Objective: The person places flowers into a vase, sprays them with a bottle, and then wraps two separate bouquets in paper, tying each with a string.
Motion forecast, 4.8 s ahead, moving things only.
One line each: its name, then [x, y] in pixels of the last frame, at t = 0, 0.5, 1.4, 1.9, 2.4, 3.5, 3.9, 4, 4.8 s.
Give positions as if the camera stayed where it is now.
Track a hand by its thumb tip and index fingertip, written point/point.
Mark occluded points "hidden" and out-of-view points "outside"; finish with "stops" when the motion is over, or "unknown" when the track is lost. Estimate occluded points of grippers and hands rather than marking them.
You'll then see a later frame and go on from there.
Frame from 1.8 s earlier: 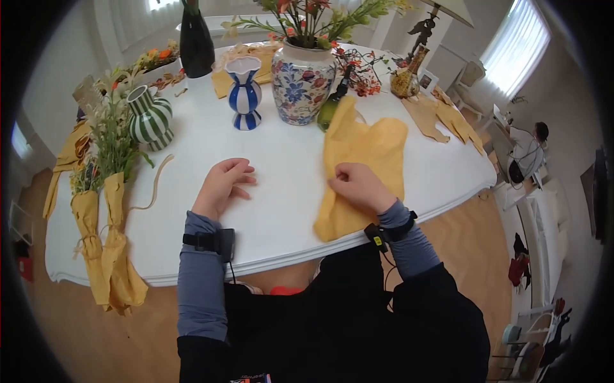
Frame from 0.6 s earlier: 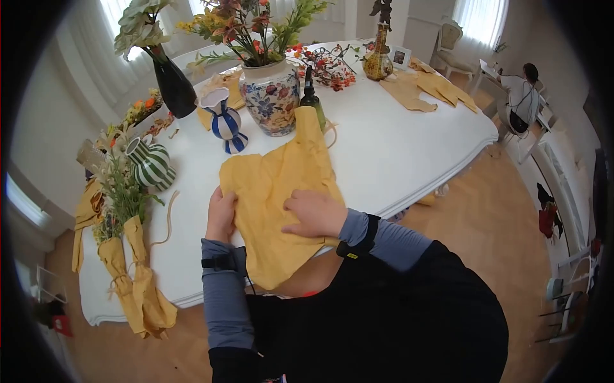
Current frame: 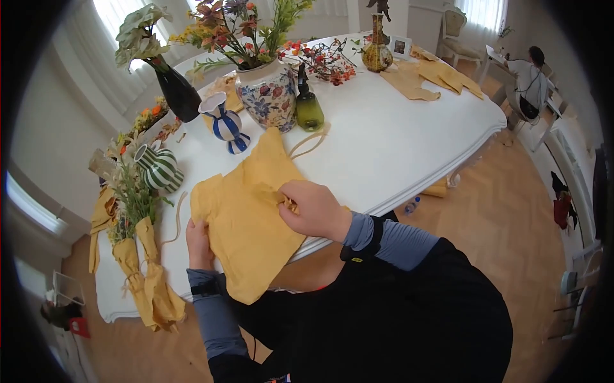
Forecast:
yellow wrapping paper sheet: [251, 213] [250, 207] [260, 205] [267, 213] [270, 213] [273, 205] [269, 207] stops
bunch of mixed colorful flowers: [245, 32] [245, 32] [245, 32] [245, 32] [245, 32] [241, 27] [228, 20] [226, 21] [222, 22]
tan raffia string: [309, 144] [300, 141] [313, 122] [336, 106] [322, 92] stops
green spray bottle: [308, 107] [308, 107] [332, 89] [345, 79] stops
left hand: [206, 220]/[207, 209] [186, 237]/[189, 229] [187, 237]/[188, 229] [190, 234]/[191, 226] [200, 231]/[203, 231] [196, 230]/[193, 230] [198, 231]/[195, 231] stops
right hand: [284, 208]/[285, 202] [315, 151]/[313, 149] [329, 124]/[329, 116] [388, 117]/[385, 113] [355, 124]/[360, 115] [254, 65]/[280, 49] [234, 64]/[263, 31] [233, 64]/[263, 27] [239, 63]/[262, 33]

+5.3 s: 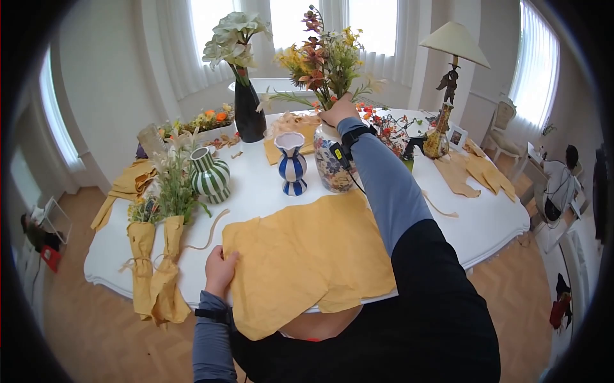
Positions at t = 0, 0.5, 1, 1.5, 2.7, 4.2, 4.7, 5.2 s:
yellow wrapping paper sheet: [305, 257] [303, 256] [308, 258] [308, 256] [292, 267] [304, 278] [320, 274] [324, 273]
bunch of mixed colorful flowers: [324, 65] [325, 65] [324, 57] [330, 20] [241, 171] [252, 206] [253, 201] [271, 196]
left hand: [235, 252]/[232, 252] [237, 253]/[232, 252] [237, 253]/[231, 252] [232, 254]/[231, 251] [219, 254]/[219, 243] [254, 253]/[251, 236] [303, 243]/[292, 226] [304, 235]/[300, 241]
right hand: [323, 114]/[348, 98] [328, 111]/[348, 100] [331, 104]/[346, 93] [329, 56]/[348, 41] [239, 203]/[242, 200] [256, 232]/[265, 226] [295, 236]/[290, 238] [306, 231]/[312, 247]

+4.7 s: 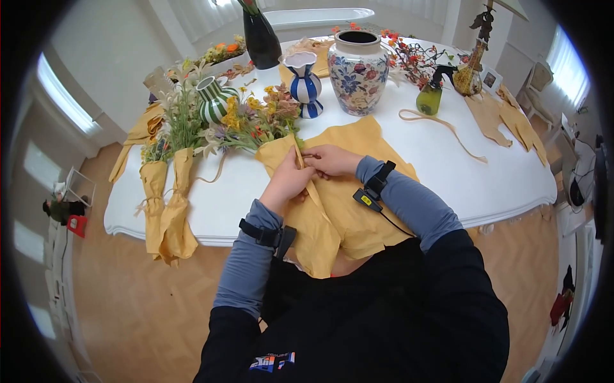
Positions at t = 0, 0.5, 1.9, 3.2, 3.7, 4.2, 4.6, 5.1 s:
bunch of mixed colorful flowers: [257, 123] [272, 117] [277, 116] [271, 109] [268, 111] [258, 115] [240, 139] [235, 150]
left hand: [313, 168]/[303, 149] [315, 159]/[312, 166] [285, 157]/[270, 145] [301, 168]/[301, 161] [285, 163]/[294, 170] [279, 162]/[282, 163] [275, 168]/[283, 157] [275, 169]/[276, 159]
right hand: [306, 160]/[301, 163] [317, 155]/[324, 173] [329, 177]/[336, 182] [304, 196]/[314, 171] [309, 190]/[308, 174] [312, 183]/[303, 180] [313, 193]/[302, 194] [359, 218]/[340, 197]

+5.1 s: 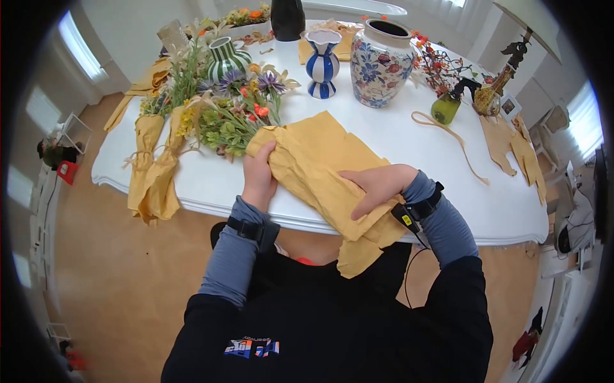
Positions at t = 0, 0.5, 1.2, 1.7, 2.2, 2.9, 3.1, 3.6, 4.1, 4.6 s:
yellow wrapping paper sheet: [321, 182] [331, 171] [328, 160] [330, 171] [324, 171] [315, 176] [311, 175] [312, 182] [318, 184] [324, 187]
bunch of mixed colorful flowers: [235, 115] [228, 119] [227, 113] [220, 103] [228, 110] [220, 117] [220, 110] [216, 109] [224, 108] [224, 110]
tan raffia string: [453, 134] [453, 134] [453, 134] [453, 134] [453, 134] [453, 134] [453, 134] [453, 134] [444, 135] [322, 146]
left hand: [273, 143]/[277, 133] [273, 142]/[273, 135] [260, 137]/[272, 128] [261, 141]/[287, 132] [273, 144]/[281, 132] [266, 139]/[264, 129] [264, 140]/[268, 129] [280, 152]/[280, 136] [284, 155]/[285, 140] [283, 156]/[286, 141]
right hand: [352, 212]/[335, 186] [362, 200]/[361, 159] [321, 179]/[312, 154] [325, 185]/[307, 163] [325, 184]/[312, 171] [334, 194]/[338, 174] [331, 192]/[332, 179] [368, 132]/[371, 126] [403, 126]/[406, 128] [314, 151]/[314, 153]

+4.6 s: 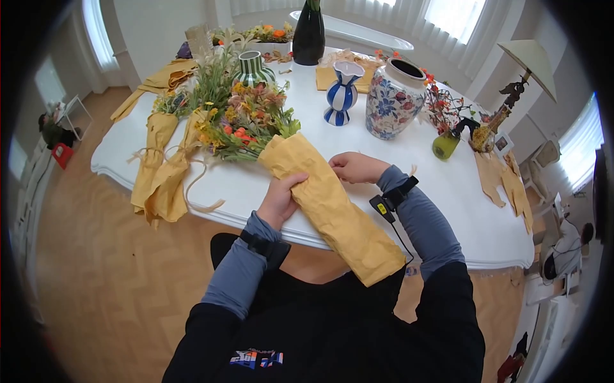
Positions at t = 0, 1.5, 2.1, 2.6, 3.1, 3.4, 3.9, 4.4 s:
bunch of mixed colorful flowers: [245, 123] [256, 130] stops
tan raffia string: [336, 170] [354, 181] [355, 182] [362, 176] [383, 172] [371, 168] [359, 173] [362, 165]
left hand: [305, 175]/[307, 161] [291, 189]/[287, 184] [291, 191]/[290, 184] [272, 199]/[270, 188] [276, 165]/[292, 160] [383, 154]/[396, 140] [362, 142]/[365, 130] [346, 158]/[342, 155]
right hand: [330, 174]/[329, 176] [358, 174]/[352, 169] [354, 181]/[356, 179] [369, 163]/[369, 163] [381, 153]/[368, 147] [362, 159]/[351, 160] [354, 173]/[348, 175] [345, 162]/[337, 170]

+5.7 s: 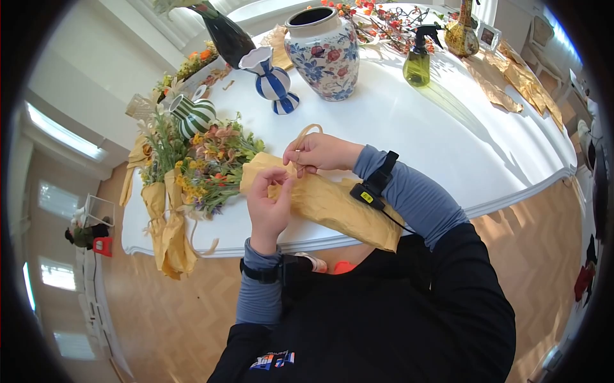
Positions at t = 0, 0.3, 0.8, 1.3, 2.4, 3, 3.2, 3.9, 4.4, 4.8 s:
yellow wrapping paper sheet: [324, 203] [324, 203] [324, 203] [324, 203] [324, 203] [320, 195] [320, 197] [295, 203] [214, 182] [209, 188]
bunch of mixed colorful flowers: [216, 163] [216, 163] [216, 163] [216, 163] [216, 163] [211, 171] [210, 171] [182, 137] [193, 78] [194, 97]
tan raffia string: [296, 168] [295, 169] [293, 174] [289, 179] [294, 188] [291, 189] [292, 187] [281, 193] [221, 176] [213, 183]
left hand: [289, 180]/[281, 173] [299, 187]/[295, 184] [285, 177]/[283, 165] [270, 196]/[271, 195] [267, 204]/[269, 206] [286, 192]/[291, 205] [294, 190]/[300, 190] [283, 201]/[266, 176] [214, 175]/[202, 165] [207, 184]/[195, 178]
right hand: [287, 158]/[287, 167] [292, 173]/[289, 174] [292, 173]/[291, 173] [290, 144]/[300, 163] [303, 140]/[309, 148] [294, 183]/[298, 181] [296, 187]/[294, 188] [298, 184]/[286, 177] [298, 172]/[292, 170] [298, 171]/[293, 170]

